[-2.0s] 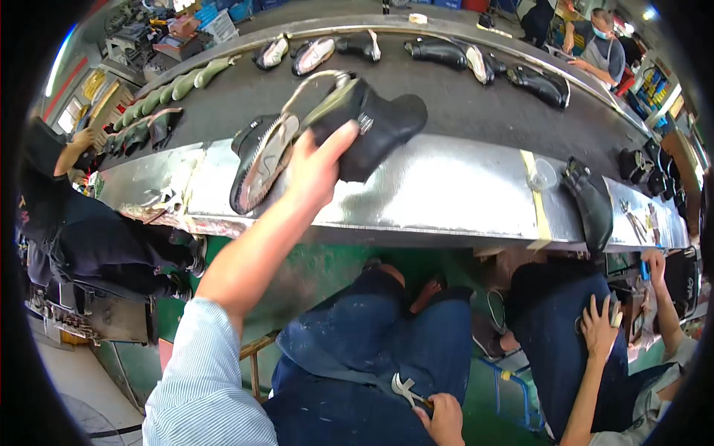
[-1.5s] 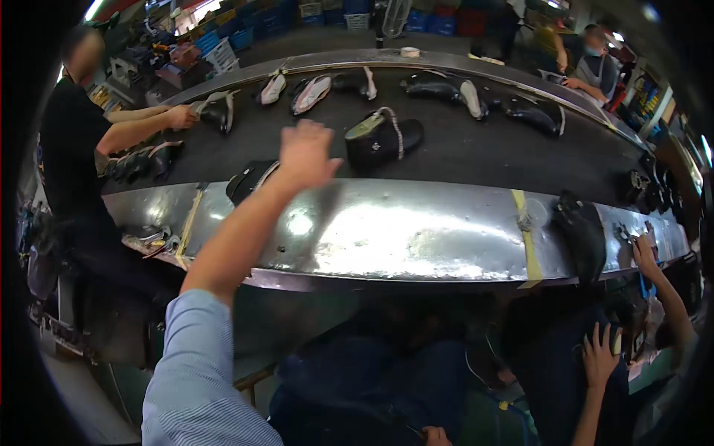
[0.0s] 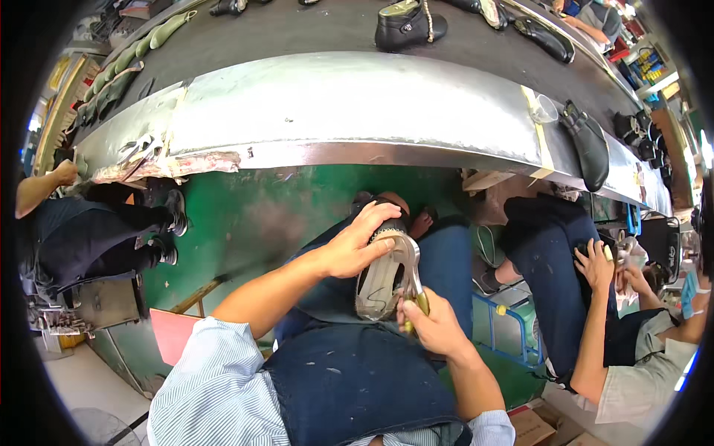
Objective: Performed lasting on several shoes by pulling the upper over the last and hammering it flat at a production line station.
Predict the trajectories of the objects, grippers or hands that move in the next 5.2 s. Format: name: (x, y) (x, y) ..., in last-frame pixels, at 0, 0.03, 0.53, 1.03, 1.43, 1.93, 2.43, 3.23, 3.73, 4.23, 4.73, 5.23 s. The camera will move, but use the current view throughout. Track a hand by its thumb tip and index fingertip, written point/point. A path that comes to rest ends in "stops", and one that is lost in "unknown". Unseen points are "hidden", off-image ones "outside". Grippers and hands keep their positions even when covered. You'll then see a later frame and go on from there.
black shoe on green last with white insole: (382, 271) (380, 270) (381, 267) (383, 268) (401, 300) (411, 276) (418, 281) (428, 274) (428, 270) (432, 266) (422, 273) (429, 267)
lasting pliers with yellow handles: (412, 279) (411, 278) (411, 274) (454, 242) (442, 252) (460, 257) (459, 275) (434, 308) (442, 302) (456, 294) (431, 295) (454, 281)
left hand: (389, 248)/(399, 215) (387, 245)/(397, 214) (388, 240)/(396, 213) (387, 284)/(399, 241) (396, 347)/(396, 275) (408, 254)/(416, 238) (393, 283)/(422, 258) (404, 308)/(408, 258) (410, 309)/(404, 258) (417, 314)/(411, 266) (396, 245)/(405, 255) (417, 260)/(416, 245)
right hand: (406, 305)/(402, 299) (404, 302)/(402, 298) (421, 302)/(426, 288) (427, 267)/(433, 258) (420, 278)/(429, 258) (426, 276)/(442, 266) (431, 297)/(434, 283) (454, 326)/(454, 303) (447, 325)/(452, 302) (462, 320)/(468, 317) (429, 316)/(433, 304) (461, 307)/(471, 284)

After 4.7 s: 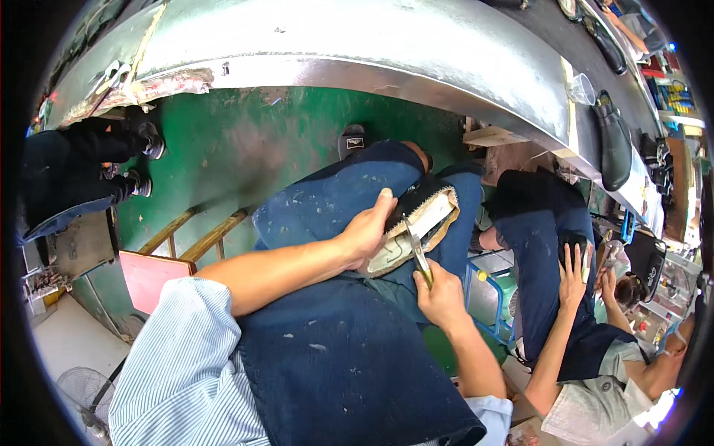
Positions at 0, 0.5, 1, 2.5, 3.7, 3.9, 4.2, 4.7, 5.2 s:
black shoe on green last with white insole: (413, 229) (421, 222) (417, 224) (427, 204) (437, 226) (439, 227) (440, 228) (425, 220) (431, 222)
lasting pliers with yellow handles: (418, 254) (446, 244) (452, 246) (450, 276) (438, 275) (443, 276) (449, 267) (425, 261) (454, 242)
left hand: (389, 192)/(395, 203) (410, 213)/(411, 195) (411, 232)/(432, 208) (401, 220)/(417, 167) (413, 240)/(418, 232) (414, 245)/(419, 238) (419, 241)/(420, 233) (428, 218)/(426, 196) (424, 230)/(429, 184)
right hand: (413, 277)/(419, 264) (449, 273)/(463, 250) (448, 269)/(444, 269) (451, 289)/(433, 284) (438, 303)/(448, 275) (445, 306)/(452, 278) (451, 299)/(450, 280) (417, 277)/(421, 269) (446, 267)/(445, 264)

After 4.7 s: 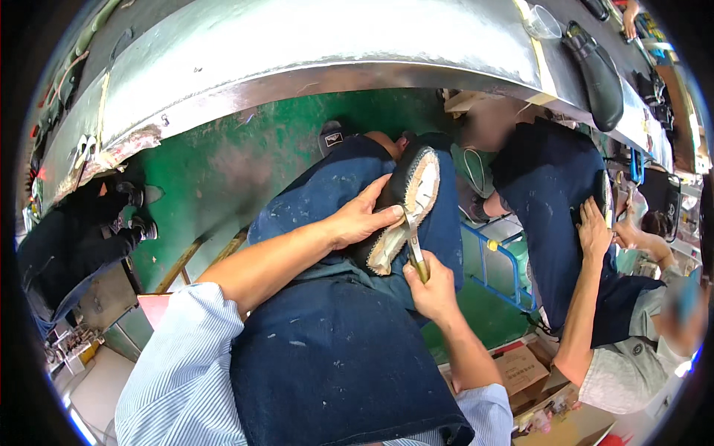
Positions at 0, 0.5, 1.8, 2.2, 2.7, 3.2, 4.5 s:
black shoe on green last with white insole: (404, 206) (412, 206) (411, 205) (406, 205) (408, 206) (405, 198) (379, 198)
lasting pliers with yellow handles: (415, 248) (441, 223) (419, 227) (403, 264) (408, 269) (449, 225) (401, 288)
left hand: (402, 205)/(402, 180) (407, 216)/(401, 168) (407, 216)/(391, 167) (415, 217)/(408, 178) (413, 225)/(403, 172) (412, 206)/(392, 170) (351, 159)/(375, 137)
right hand: (409, 266)/(413, 257) (438, 250)/(437, 246) (424, 246)/(434, 241) (423, 286)/(425, 259) (424, 295)/(428, 284) (445, 249)/(439, 257) (419, 270)/(429, 244)

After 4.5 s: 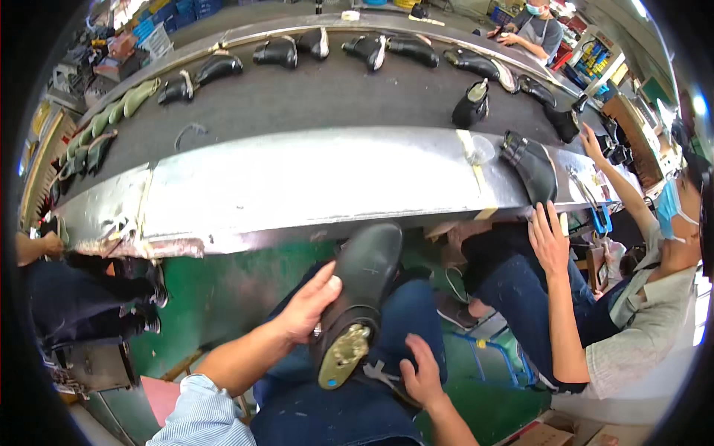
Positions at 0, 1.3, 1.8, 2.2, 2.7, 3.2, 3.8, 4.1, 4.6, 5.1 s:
black shoe on green last with white insole: (357, 301) (460, 95) stops
lasting pliers with yellow handles: (387, 379) hidden hidden (373, 366) (383, 360) (422, 374) (359, 317) (371, 283) (363, 332) (361, 317)
black shoe on last with tan lining edge: (413, 50) (432, 49) (415, 59) (284, 124) (239, 167) (238, 202) (321, 353) (317, 344) (317, 333) (323, 330)
black shoe on last with marked insole: (366, 50) (366, 50) (373, 47) (227, 124) (185, 173) stops
left hand: (337, 276)/(354, 263) (436, 52)/(410, 56) (384, 65)/(366, 65) (236, 149)/(222, 143) (286, 161)/(266, 132) (284, 149)/(285, 117) (351, 336)/(352, 288) (342, 322)/(339, 280) (335, 309)/(335, 274) (335, 302)/(332, 270)
right hand: (401, 363)/(408, 342) (404, 318)/(413, 309) (393, 331)/(401, 323) (388, 361)/(395, 351) (396, 379)/(400, 363) (414, 389)/(414, 366) (369, 333)/(366, 307) (365, 318)/(367, 297) (362, 355)/(354, 355) (367, 332)/(367, 319)

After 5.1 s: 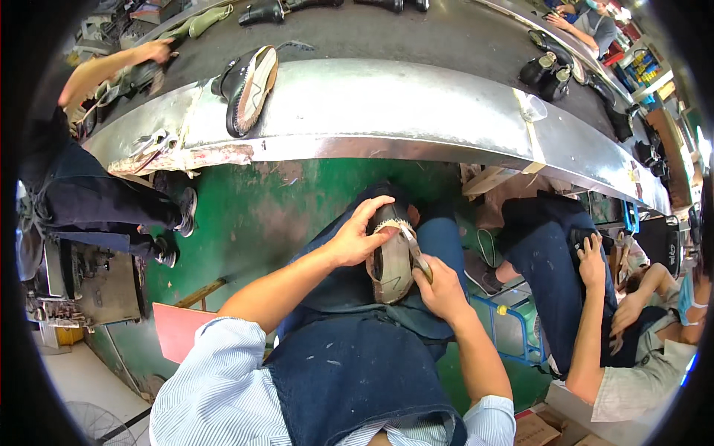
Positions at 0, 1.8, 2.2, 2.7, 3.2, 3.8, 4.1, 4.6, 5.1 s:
lasting pliers with yellow handles: (415, 254) (426, 318) stops
black shoe on last with tan lining edge: (390, 254) (407, 294) (424, 279) (445, 262) (415, 251) (426, 253) (420, 262) (427, 257) (441, 248)
left hand: (392, 235)/(394, 201) (385, 321)/(415, 284) (425, 313)/(416, 233) (430, 247)/(438, 209) (413, 214)/(430, 233) (423, 213)/(436, 219) (410, 217)/(432, 225) (420, 211)/(441, 222) (414, 293)/(432, 216)
right hand: (418, 271)/(420, 257) (438, 263)/(429, 251) (454, 213)/(440, 234) (479, 242)/(455, 215) (438, 230)/(418, 232) (452, 229)/(439, 216) (452, 233)/(437, 217) (406, 303)/(454, 216) (428, 279)/(467, 217)

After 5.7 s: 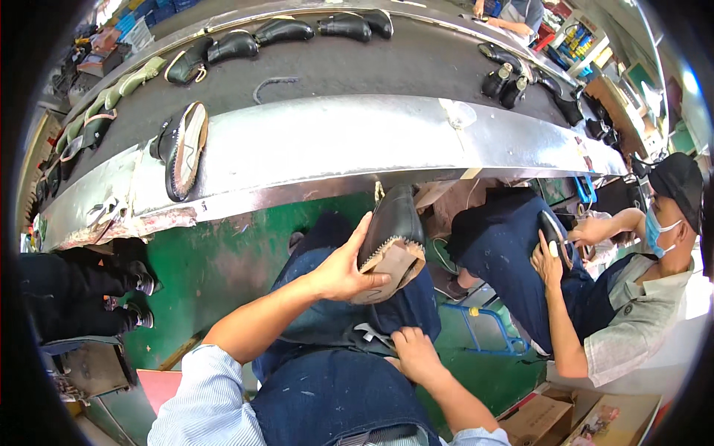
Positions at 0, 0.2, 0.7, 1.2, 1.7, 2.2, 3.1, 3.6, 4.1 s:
lasting pliers with yellow handles: (377, 338) (386, 346) (418, 332) (414, 323) (397, 315) (384, 317) (399, 296) (397, 270) (391, 296)
black shoe on last with tan lining edge: (390, 245) (377, 275) (380, 296) (378, 297) (389, 296) (382, 292) (382, 286) (381, 291) (381, 295)
left hand: (388, 281)/(367, 212) (381, 278)/(368, 233) (365, 297)/(376, 278) (372, 325)/(356, 284) (380, 327)/(359, 285) (354, 284)/(359, 282) (373, 301)/(377, 273) (380, 304)/(388, 278) (367, 312)/(355, 292)
right hand: (388, 360)/(395, 337) (400, 368)/(404, 347) (412, 364)/(408, 354) (412, 356)/(409, 344) (424, 329)/(421, 306) (395, 337)/(401, 329) (405, 310)/(409, 294) (406, 288)/(412, 286) (401, 314)/(407, 316)

